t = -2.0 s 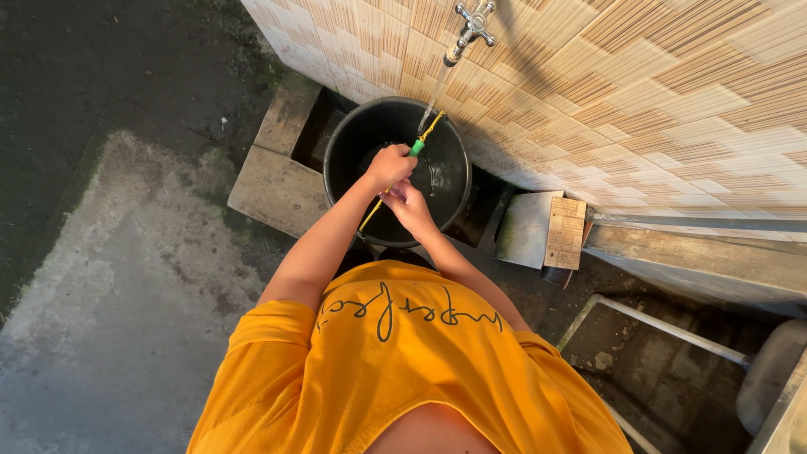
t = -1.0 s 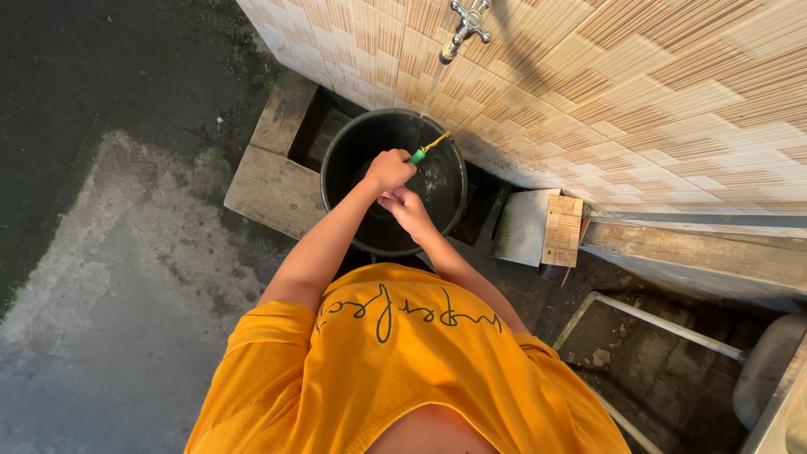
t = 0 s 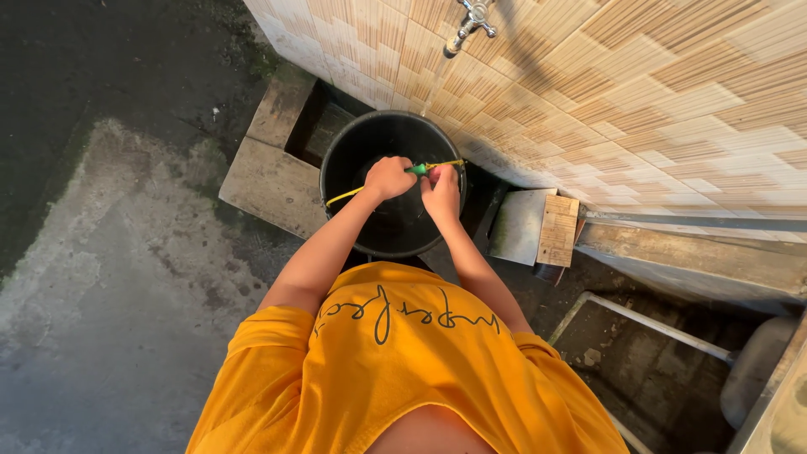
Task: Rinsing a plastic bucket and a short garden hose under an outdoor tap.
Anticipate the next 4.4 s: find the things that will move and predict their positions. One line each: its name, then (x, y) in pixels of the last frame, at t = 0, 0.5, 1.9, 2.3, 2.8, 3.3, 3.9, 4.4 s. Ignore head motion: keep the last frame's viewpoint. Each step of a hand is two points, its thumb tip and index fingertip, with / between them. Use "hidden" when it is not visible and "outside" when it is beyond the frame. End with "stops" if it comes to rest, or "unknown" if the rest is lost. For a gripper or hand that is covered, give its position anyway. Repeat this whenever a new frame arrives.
black plastic bucket with yellow and green handle: (393, 183) (386, 184) (421, 180) (432, 182) (440, 176) (414, 170) (374, 163) (339, 139)
left hand: (412, 177)/(412, 170) (409, 182)/(408, 179) (382, 183)/(372, 175) (378, 208)/(360, 209) (386, 212)/(382, 202) (399, 200)/(391, 199) (375, 181)/(369, 189) (319, 149)/(333, 163)
right hand: (423, 178)/(435, 170) (418, 176)/(422, 166) (449, 185)/(459, 189) (465, 197)/(478, 201) (467, 201)/(478, 207) (430, 205)/(441, 211) (369, 208)/(382, 197) (343, 185)/(345, 169)

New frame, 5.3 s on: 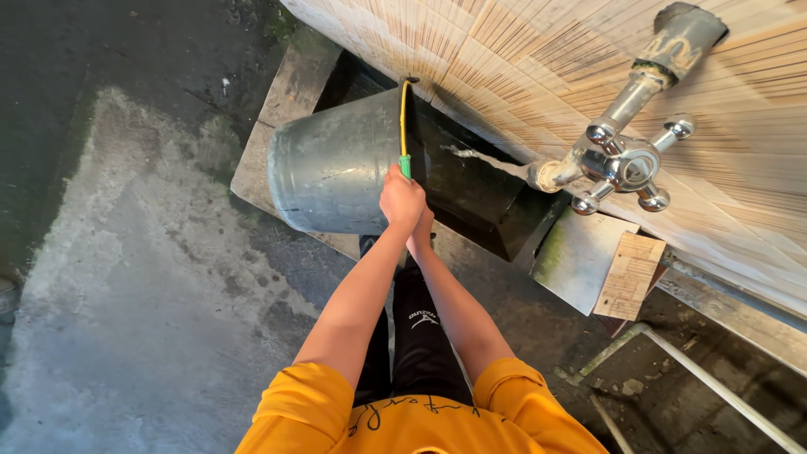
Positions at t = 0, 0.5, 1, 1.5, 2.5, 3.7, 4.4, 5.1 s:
black plastic bucket with yellow and green handle: (353, 164) (334, 154) (328, 140) (349, 151) (424, 201) (498, 195) (508, 205) (492, 207)
left hand: (412, 180)/(401, 172) (412, 173)/(404, 168) (415, 172)/(410, 163) (401, 178)/(387, 169) (410, 166)/(400, 169) (415, 182)/(405, 164) (449, 159)/(437, 149) (539, 162)/(540, 166)
right hand: (413, 196)/(408, 188) (404, 194)/(402, 190) (406, 184)/(404, 182) (390, 194)/(393, 182) (432, 210)/(445, 207) (587, 187)/(574, 207) (573, 182)/(559, 203) (541, 195)/(524, 190)

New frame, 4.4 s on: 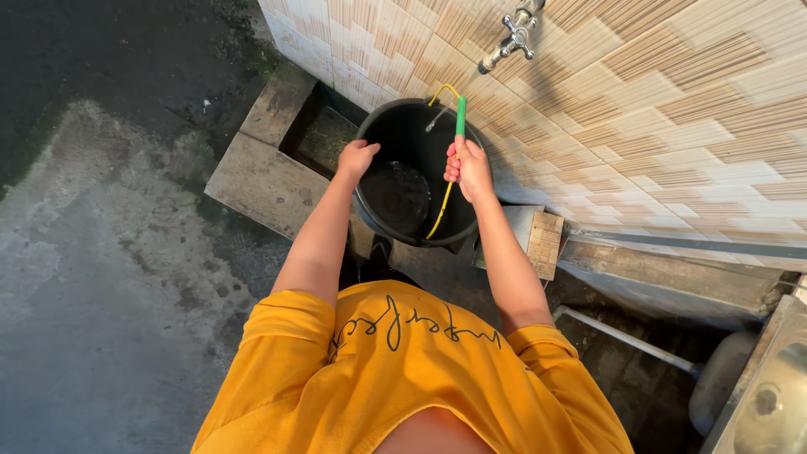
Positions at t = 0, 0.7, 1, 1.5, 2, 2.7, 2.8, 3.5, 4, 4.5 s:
black plastic bucket with yellow and green handle: (421, 172) (409, 173) (395, 172) (391, 172) (399, 175) (395, 174) (394, 172) (389, 168) stops
left hand: (377, 144)/(368, 141) (440, 138)/(442, 144) (430, 141)/(427, 146) (417, 150)/(419, 140) (415, 154)/(420, 144) (412, 155)/(419, 147) (411, 153)/(417, 147) (416, 156)/(409, 151) (411, 159)/(409, 151) (407, 161)/(408, 154)
right hand: (458, 135)/(452, 152) (442, 157)/(430, 154) (420, 158)/(410, 154) (408, 157)/(399, 158) (406, 157)/(397, 160) (402, 158)/(392, 155) (401, 157)/(390, 155) (451, 151)/(459, 139) (429, 163)/(430, 149) (423, 165)/(427, 149)

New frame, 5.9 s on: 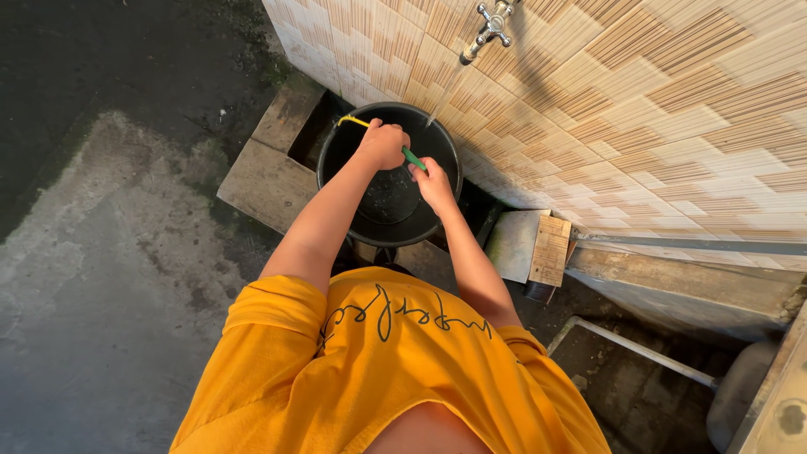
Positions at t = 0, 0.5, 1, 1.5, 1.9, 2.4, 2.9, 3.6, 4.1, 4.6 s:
left hand: (398, 157)/(403, 154) (408, 136)/(412, 130) (404, 126)/(408, 120) (411, 121)/(404, 119) (415, 132)/(415, 129) (417, 133)/(417, 129) (418, 137)/(419, 133) (418, 141)/(419, 137) stops
right hand: (410, 165)/(412, 167) (409, 164)/(410, 166) (410, 162)/(411, 164) (411, 158)/(410, 159) (406, 157)/(402, 156) (404, 157)/(399, 160) (399, 160)/(395, 162) (395, 162)/(391, 164) stops

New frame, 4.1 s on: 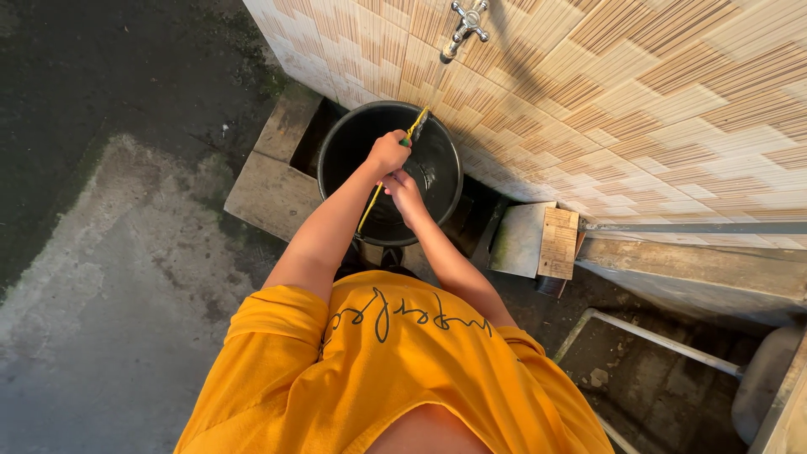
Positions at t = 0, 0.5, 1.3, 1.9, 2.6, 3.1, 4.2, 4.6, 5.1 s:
black plastic bucket with yellow and green handle: (391, 173) (390, 175) (386, 178) (372, 178) (373, 181) (379, 182) (385, 184) stops
left hand: (406, 150)/(408, 143) (404, 153)/(408, 147) (401, 158)/(408, 152) (394, 158)/(394, 146) (393, 169)/(397, 161) (395, 172)/(394, 165) (381, 150)/(383, 140) (375, 140)/(363, 126) (401, 154)/(397, 160)
right hand: (383, 175)/(377, 175) (380, 174)/(374, 172) (376, 174)/(368, 173) (423, 160)/(428, 166) (398, 172)/(403, 155) (401, 171)/(408, 164) (398, 177)/(404, 176) stops

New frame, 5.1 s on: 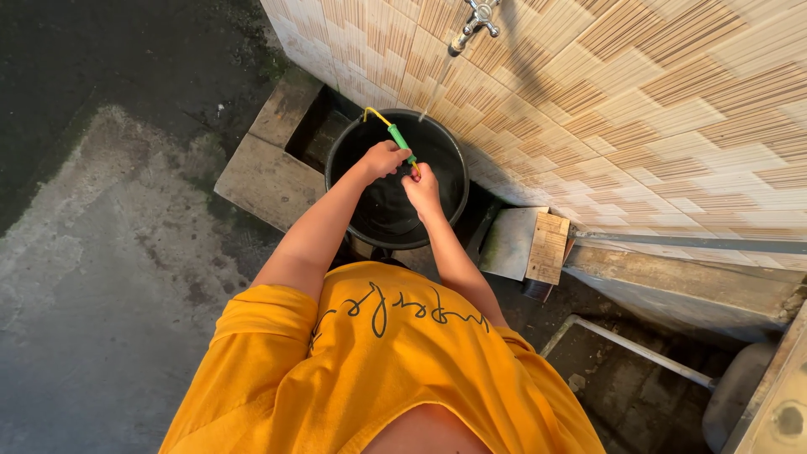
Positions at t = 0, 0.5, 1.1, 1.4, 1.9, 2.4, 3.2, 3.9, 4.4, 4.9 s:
left hand: (410, 151)/(405, 157) (412, 152)/(412, 157) (416, 141)/(422, 141) (415, 143)/(422, 144) (407, 143)/(415, 148) (407, 139)/(413, 151) (410, 144)/(409, 154) (413, 156)/(411, 164) (407, 144)/(405, 147) (384, 125)/(374, 121)
right hand: (405, 177)/(412, 176) (404, 178)/(410, 176) (400, 169)/(406, 161) (397, 169)/(404, 159) (390, 170)/(394, 165) (396, 169)/(394, 166) (437, 166)/(436, 167) (415, 168)/(419, 157) (414, 159)/(423, 156) (422, 159)/(428, 158)

